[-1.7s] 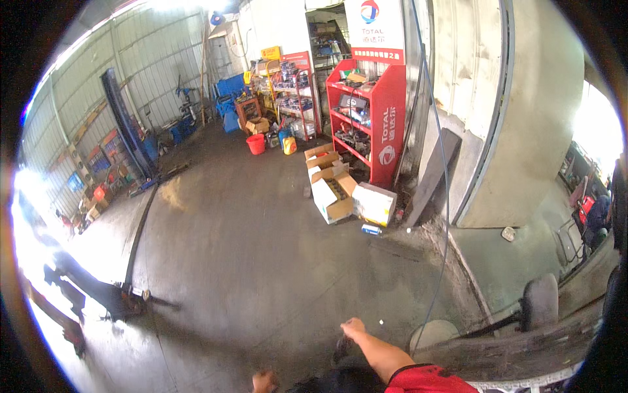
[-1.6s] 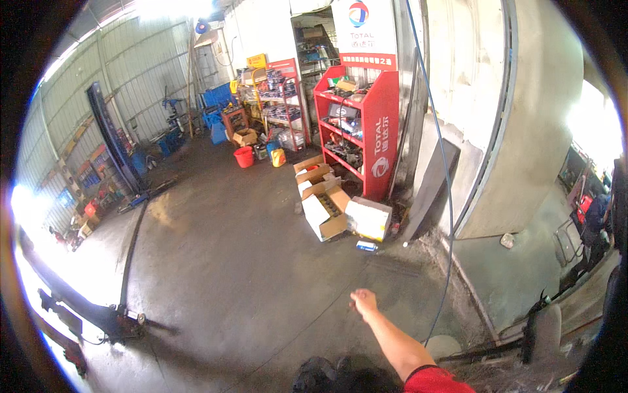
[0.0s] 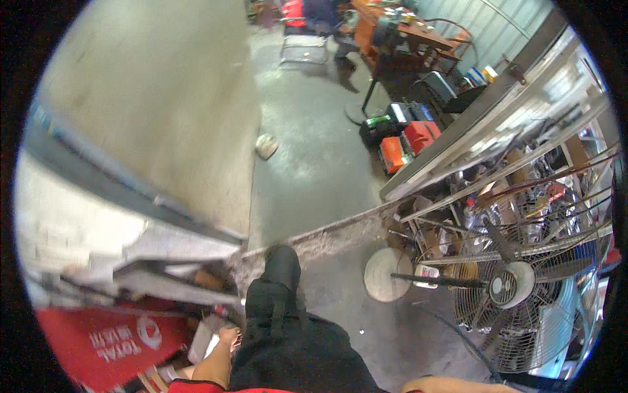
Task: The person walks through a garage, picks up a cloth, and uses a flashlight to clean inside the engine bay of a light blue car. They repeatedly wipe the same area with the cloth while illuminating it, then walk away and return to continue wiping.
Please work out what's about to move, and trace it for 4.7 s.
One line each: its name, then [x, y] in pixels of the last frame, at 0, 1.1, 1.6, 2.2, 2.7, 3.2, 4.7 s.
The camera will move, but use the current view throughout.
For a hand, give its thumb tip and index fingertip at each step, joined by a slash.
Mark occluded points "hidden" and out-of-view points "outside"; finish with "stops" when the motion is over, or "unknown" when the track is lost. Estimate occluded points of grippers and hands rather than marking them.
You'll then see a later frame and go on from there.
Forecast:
cream paper wiping cloth: hidden hidden hidden [465, 128] [395, 129] [378, 140] [396, 253]
long blue air hose: [465, 340] [465, 340] [465, 340] [465, 340] [465, 340] [465, 340] outside
left hand: [239, 328]/[239, 329] [425, 85]/[424, 87] [508, 100]/[510, 101] [463, 132]/[463, 131] [415, 137]/[415, 137] [384, 134]/[385, 134] [401, 259]/[398, 251]

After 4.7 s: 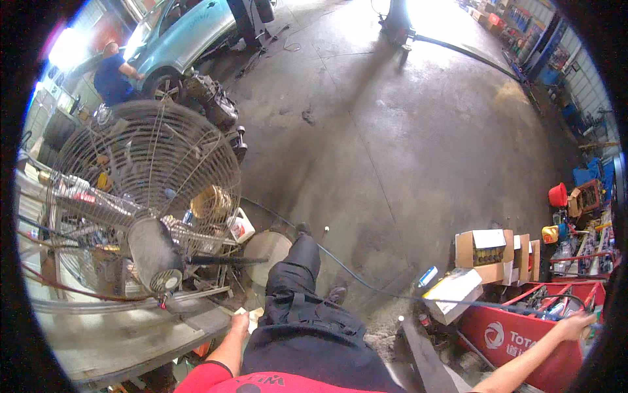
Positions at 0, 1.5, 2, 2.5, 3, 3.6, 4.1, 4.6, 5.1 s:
cream paper wiping cloth: [249, 317] [326, 147] [317, 163] [286, 162] [251, 169] [134, 140] [106, 145] [97, 147] [89, 141]
left hand: [249, 311]/[247, 314] [322, 138]/[317, 138] [306, 162]/[303, 169] [282, 168]/[282, 175] [241, 174]/[244, 183] [134, 140]/[133, 141] [102, 153]/[102, 152] [96, 149]/[98, 149] [87, 144]/[88, 143]
right hand: [579, 310]/[583, 313] [509, 245]/[504, 252] [434, 153]/[433, 158] [382, 87]/[384, 89] [233, 91]/[235, 92] [132, 131]/[135, 141] [106, 142]/[105, 145] [98, 143]/[98, 144] [105, 125]/[106, 124]

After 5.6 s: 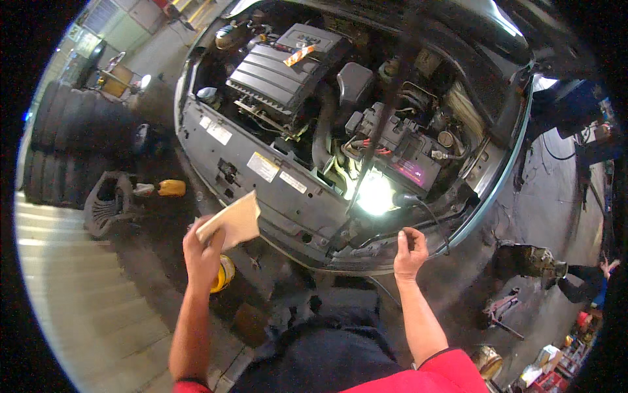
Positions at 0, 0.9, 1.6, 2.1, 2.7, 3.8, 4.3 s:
cream paper wiping cloth: [234, 222] [337, 176] [348, 207] [351, 222] [348, 224] [343, 221] [340, 220]
left hand: [223, 231]/[221, 223] [319, 176]/[327, 178] [338, 216]/[339, 217] [352, 219]/[355, 224] [347, 223]/[350, 229] [341, 226]/[343, 227] [331, 224]/[331, 219]
right hand: [401, 233]/[404, 230] [397, 243]/[405, 244] [392, 238]/[402, 240] stops

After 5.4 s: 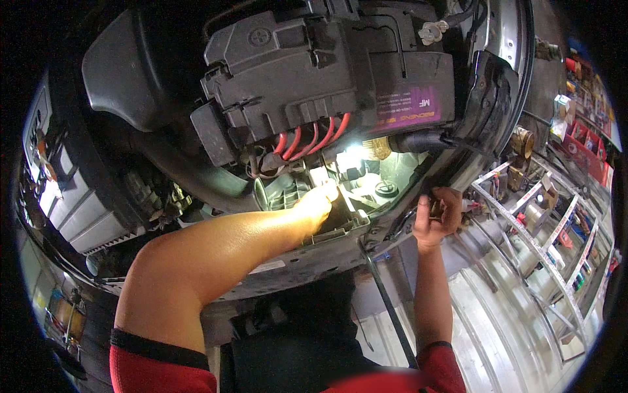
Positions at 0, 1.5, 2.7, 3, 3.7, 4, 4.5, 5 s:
cream paper wiping cloth: [328, 189] [321, 193] [285, 200] [289, 205] [330, 201] [325, 171] hidden hidden
left hand: [316, 192]/[319, 187] [319, 218]/[316, 214] [276, 212]/[280, 200] [282, 219]/[285, 203] [318, 207]/[316, 203] [339, 179]/[333, 177] [339, 185]/[330, 176] [338, 185]/[328, 172]

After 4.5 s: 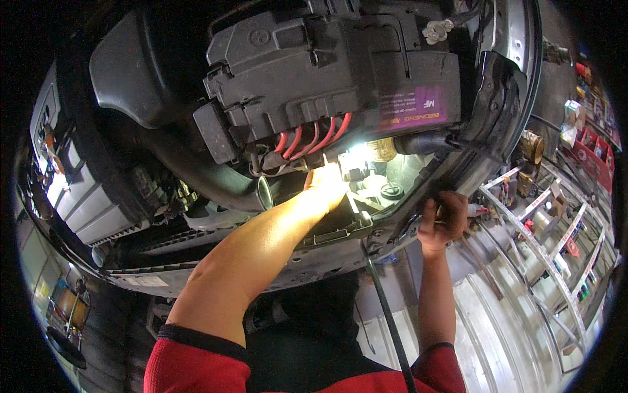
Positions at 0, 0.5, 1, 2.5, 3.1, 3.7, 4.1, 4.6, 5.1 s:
cream paper wiping cloth: hidden hidden hidden [330, 179] [173, 242] [186, 251] [179, 251] [180, 249] [184, 250]
left hand: [346, 186]/[337, 176] [345, 186]/[336, 172] [345, 182]/[339, 172] [326, 201]/[329, 187] [168, 247]/[160, 235] [175, 249]/[171, 240] [169, 246]/[167, 240] [176, 241]/[172, 239] [185, 240]/[181, 231]

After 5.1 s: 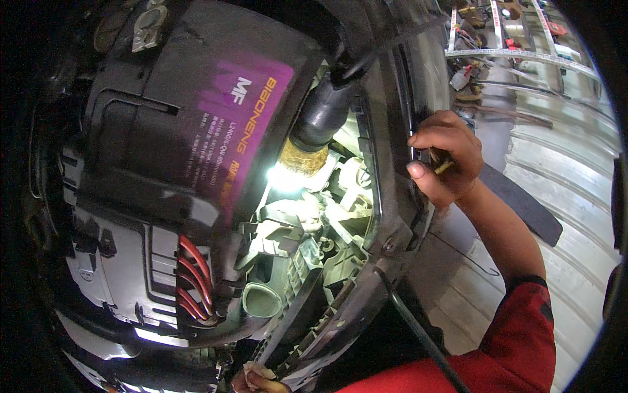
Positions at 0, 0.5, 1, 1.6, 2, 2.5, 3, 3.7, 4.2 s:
cream paper wiping cloth: [257, 374] [262, 367] [314, 242] [306, 197] [306, 191] [300, 206] [287, 348] hidden hidden
left hand: [251, 368]/[243, 364] [267, 374]/[259, 374] [322, 267]/[324, 257] [331, 211]/[327, 209] [323, 195]/[322, 190] [322, 228]/[320, 217] [284, 341]/[276, 332] [329, 376]/[319, 376] [420, 315]/[421, 315]
right hand: [410, 163]/[417, 140] [412, 157]/[416, 136] [411, 149]/[415, 130] [412, 144]/[416, 125] [413, 142]/[417, 127] [413, 139]/[416, 123] [412, 138]/[416, 122] [403, 62]/[402, 47] [358, 259]/[359, 249]

